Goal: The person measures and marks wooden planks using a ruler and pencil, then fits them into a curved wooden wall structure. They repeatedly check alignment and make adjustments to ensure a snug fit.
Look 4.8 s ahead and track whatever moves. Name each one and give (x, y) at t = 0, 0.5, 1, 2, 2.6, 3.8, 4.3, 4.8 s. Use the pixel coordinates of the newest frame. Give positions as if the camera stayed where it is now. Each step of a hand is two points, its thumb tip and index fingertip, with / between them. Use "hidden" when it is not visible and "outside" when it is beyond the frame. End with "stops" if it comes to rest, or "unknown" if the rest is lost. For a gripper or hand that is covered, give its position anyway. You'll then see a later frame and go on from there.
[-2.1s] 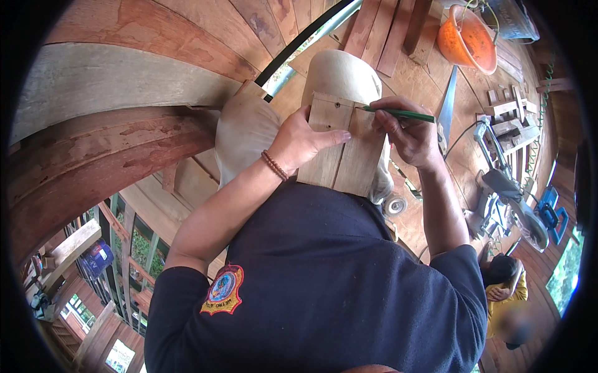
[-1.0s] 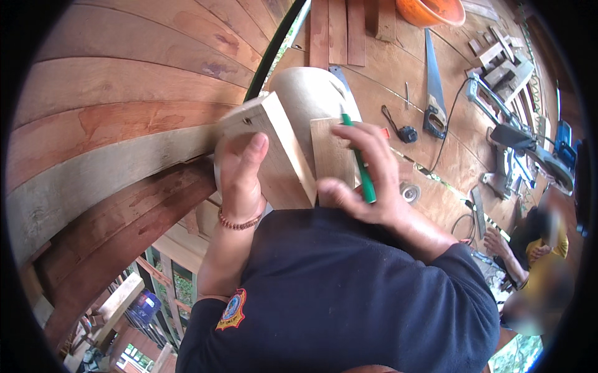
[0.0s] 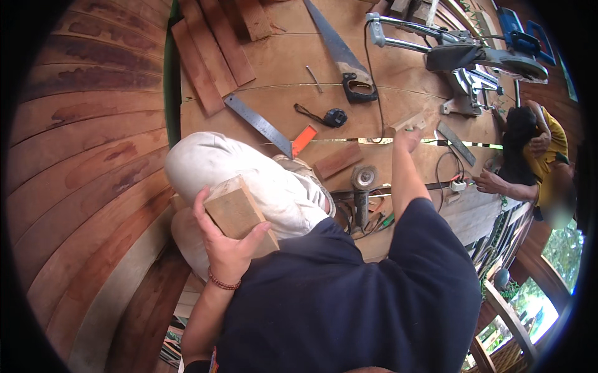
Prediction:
green carpenter pencil: hidden hidden (386, 140) (281, 238) (286, 235) (244, 261) (272, 220) (317, 167)
wooden block with dark holes: (407, 124) (411, 137) (411, 137) (411, 137) hidden hidden hidden hidden
plain wooden block: (239, 216) (180, 283) (177, 335) (179, 361) (182, 356) (189, 357) (203, 341) (304, 218)
steel try square with orange handle: (267, 131) (264, 127) (178, 166) (168, 308) (171, 307) (171, 306) (197, 269) (178, 241)
left hand: (265, 224)/(203, 187) (224, 228)/(201, 202) (231, 245)/(218, 211) (219, 255)/(221, 234) (222, 254)/(227, 233) (229, 252)/(230, 229) (202, 255)/(205, 227) (157, 256)/(164, 210)
right hand: (403, 124)/(407, 124) (309, 143)/(299, 134) (341, 152)/(332, 127) (262, 239)/(243, 221) (267, 238)/(250, 223) (242, 262)/(230, 261) (266, 238)/(243, 224) (296, 184)/(291, 160)

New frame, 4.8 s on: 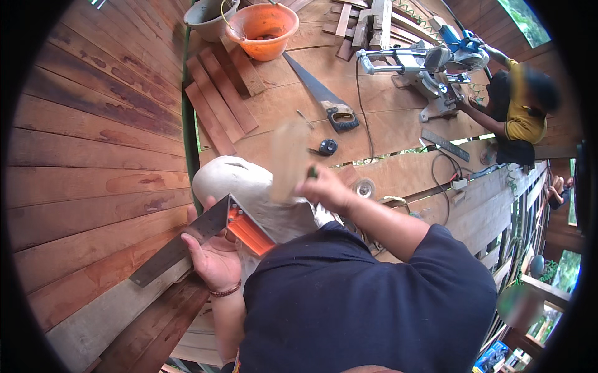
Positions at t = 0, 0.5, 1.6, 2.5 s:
green carpenter pencil: (312, 173) hidden (244, 233) (188, 228)
plain wooden block: (290, 160) (373, 138) (399, 143) (399, 143)
steel try square with orange handle: (201, 231) (197, 238) (182, 207) (146, 187)
left hand: (182, 240)/(192, 205) (194, 231)/(207, 223) outside (122, 367)/outside
right hand: (297, 187)/(291, 174) (365, 144)/(368, 149) (223, 253)/(221, 248) (172, 242)/(165, 222)

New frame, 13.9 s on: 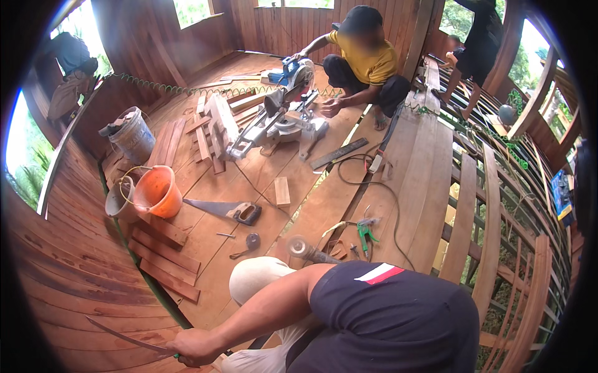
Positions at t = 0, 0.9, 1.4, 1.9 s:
green carpenter pencil: (176, 355) (179, 357) (185, 368) (181, 360)
steel try square with orange handle: (140, 342) (140, 343) (148, 362) (151, 359)
right hand: (186, 359)/(180, 353) (188, 359)/(183, 354) (191, 370)/(192, 366) (185, 369)/(183, 363)

